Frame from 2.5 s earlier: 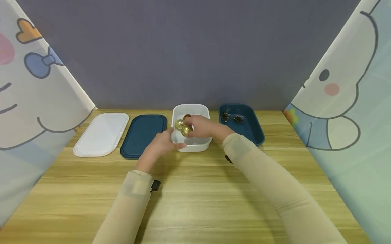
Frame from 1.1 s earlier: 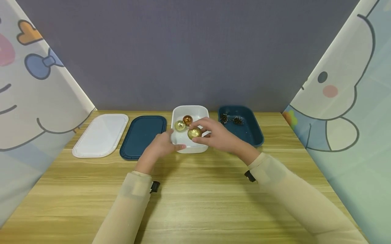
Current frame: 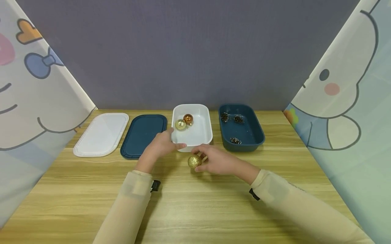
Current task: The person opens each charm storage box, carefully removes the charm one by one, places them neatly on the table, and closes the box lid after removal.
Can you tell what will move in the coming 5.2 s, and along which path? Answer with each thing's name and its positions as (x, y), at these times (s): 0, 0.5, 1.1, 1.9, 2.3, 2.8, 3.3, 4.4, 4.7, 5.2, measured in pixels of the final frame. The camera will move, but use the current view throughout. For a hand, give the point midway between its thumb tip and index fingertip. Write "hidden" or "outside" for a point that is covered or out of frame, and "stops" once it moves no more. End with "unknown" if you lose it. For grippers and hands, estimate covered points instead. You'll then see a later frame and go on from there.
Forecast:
glittery gold bauble: (194, 162) (195, 164) (194, 165) (193, 165) (189, 165) (186, 164) (187, 167) stops
right hand: (192, 165) (193, 168) (191, 168) (191, 168) (190, 168) (181, 166) (183, 169) (186, 162) (188, 145) (189, 117)

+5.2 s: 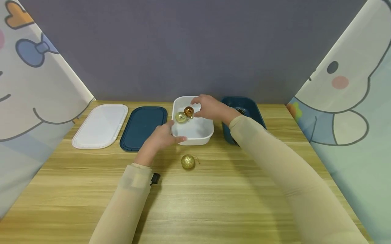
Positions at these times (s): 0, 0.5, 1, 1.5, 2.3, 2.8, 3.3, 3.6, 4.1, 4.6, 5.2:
shiny gold bauble: (181, 117) (181, 117) (180, 122) (178, 125) (187, 114) (193, 116) (205, 130) (212, 136) (221, 144) (224, 145) (222, 158)
right hand: (190, 110) (182, 113) (178, 122) (176, 125) (182, 116) (189, 117) (203, 130) (210, 137) (219, 145) (223, 146) (220, 158)

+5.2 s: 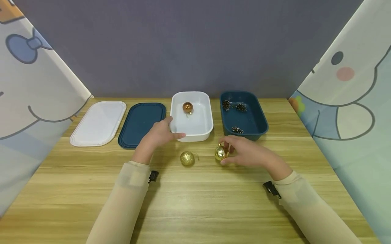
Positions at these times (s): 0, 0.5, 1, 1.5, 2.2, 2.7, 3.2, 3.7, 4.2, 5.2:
right hand: (220, 155) (220, 161) (221, 162) (221, 162) (220, 161) (219, 160) (220, 160) (222, 157) (225, 154) (215, 128)

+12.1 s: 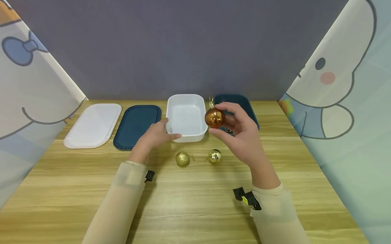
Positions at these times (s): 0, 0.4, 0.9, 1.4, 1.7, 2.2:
shiny copper bauble: (214, 118) (230, 123) (250, 130) (250, 136) (250, 141) (247, 151)
right hand: (213, 121) (228, 125) (250, 132) (250, 138) (250, 142) (247, 155)

